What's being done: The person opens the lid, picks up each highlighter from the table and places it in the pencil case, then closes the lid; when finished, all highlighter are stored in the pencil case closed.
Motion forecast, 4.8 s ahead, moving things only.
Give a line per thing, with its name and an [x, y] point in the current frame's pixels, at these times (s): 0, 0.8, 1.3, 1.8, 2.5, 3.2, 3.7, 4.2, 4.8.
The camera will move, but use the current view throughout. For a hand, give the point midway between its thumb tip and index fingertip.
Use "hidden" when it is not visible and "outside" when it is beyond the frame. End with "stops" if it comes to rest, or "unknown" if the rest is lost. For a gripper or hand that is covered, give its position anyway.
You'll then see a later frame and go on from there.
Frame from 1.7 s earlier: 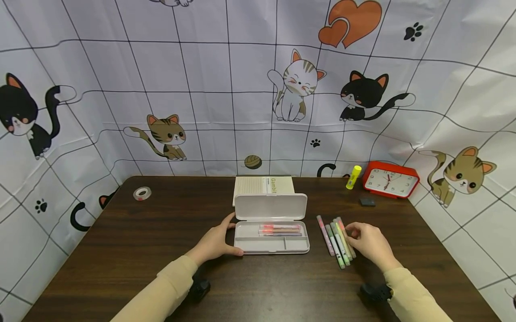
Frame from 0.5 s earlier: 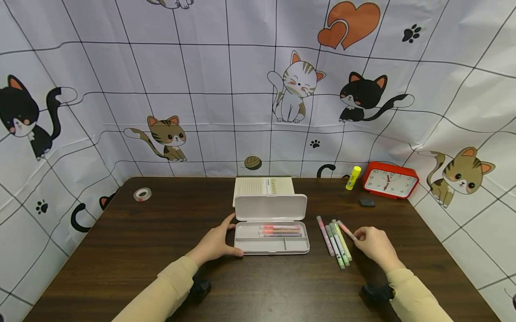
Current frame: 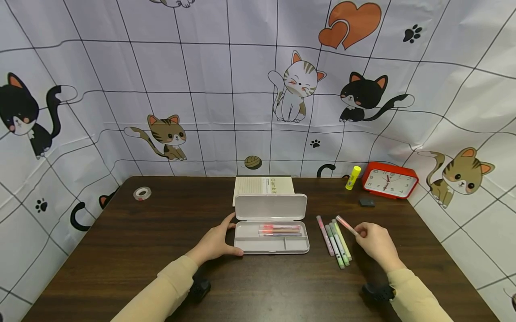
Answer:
light pink highlighter: [355, 233] [331, 228] [315, 227] [291, 227] [280, 227] stops
right hand: [352, 234] [330, 230] [312, 228] [290, 228] [279, 230] [289, 226] [301, 225] [317, 227] [336, 234]

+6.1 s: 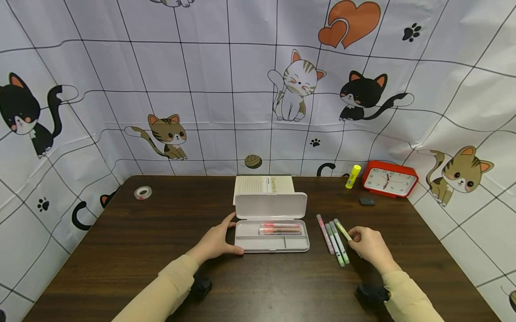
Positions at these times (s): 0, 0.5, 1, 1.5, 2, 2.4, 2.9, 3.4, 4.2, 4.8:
yellow highlighter: [348, 236] [351, 237] [351, 233] [344, 232] [328, 232] [313, 232] [294, 234] [280, 237] [261, 240] [261, 241]
right hand: [346, 238] [350, 238] [351, 235] [341, 234] [326, 232] [311, 233] [292, 235] [278, 237] [261, 237] [267, 234]

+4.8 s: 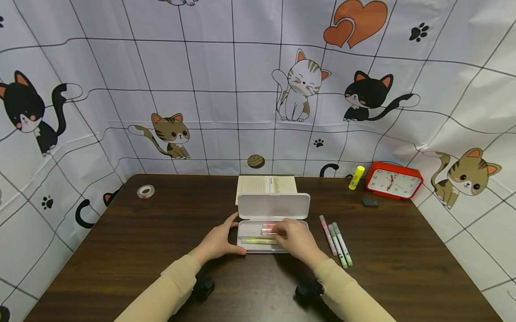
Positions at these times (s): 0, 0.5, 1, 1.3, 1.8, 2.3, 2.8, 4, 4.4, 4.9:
white highlighter with gray-green cap: [343, 243] [343, 243] [343, 243] [343, 243] [343, 243] [344, 244] [349, 243] [346, 238] [333, 237] [319, 236]
right hand: [270, 234] [285, 232] [305, 232] [316, 233] [334, 236] [337, 240] [343, 241] [341, 238] [330, 237] [316, 235]

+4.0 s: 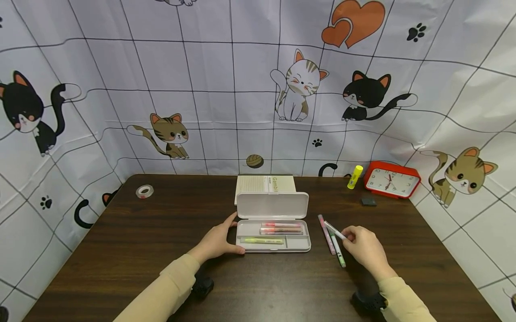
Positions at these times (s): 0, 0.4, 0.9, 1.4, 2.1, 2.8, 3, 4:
white highlighter with gray-green cap: [343, 237] [331, 236] [318, 235] [299, 235] [281, 238] [269, 241] [264, 242] [263, 245]
right hand: [339, 237] [329, 237] [314, 235] [297, 235] [281, 239] [266, 241] [261, 242] [267, 238]

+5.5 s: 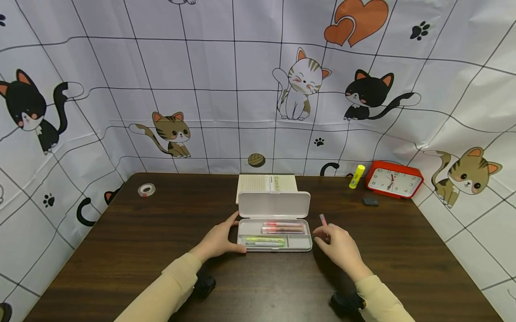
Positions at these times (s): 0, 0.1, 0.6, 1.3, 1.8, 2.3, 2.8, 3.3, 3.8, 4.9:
white highlighter with green cap: hidden hidden [337, 240] [343, 243] [346, 243] [346, 241] [340, 239] [326, 236] [307, 234] [273, 239]
right hand: [312, 236] [315, 236] [327, 237] [339, 243] [344, 244] [343, 242] [337, 239] [322, 235] [305, 236] [271, 239]

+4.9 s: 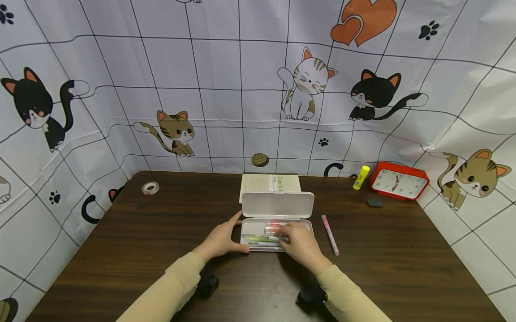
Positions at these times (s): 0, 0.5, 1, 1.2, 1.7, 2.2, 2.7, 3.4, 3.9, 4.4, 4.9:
right hand: [275, 239] [265, 238] [273, 234] [278, 233] [293, 230] [315, 231] [327, 233] [330, 240] [334, 240] [333, 237] [324, 236]

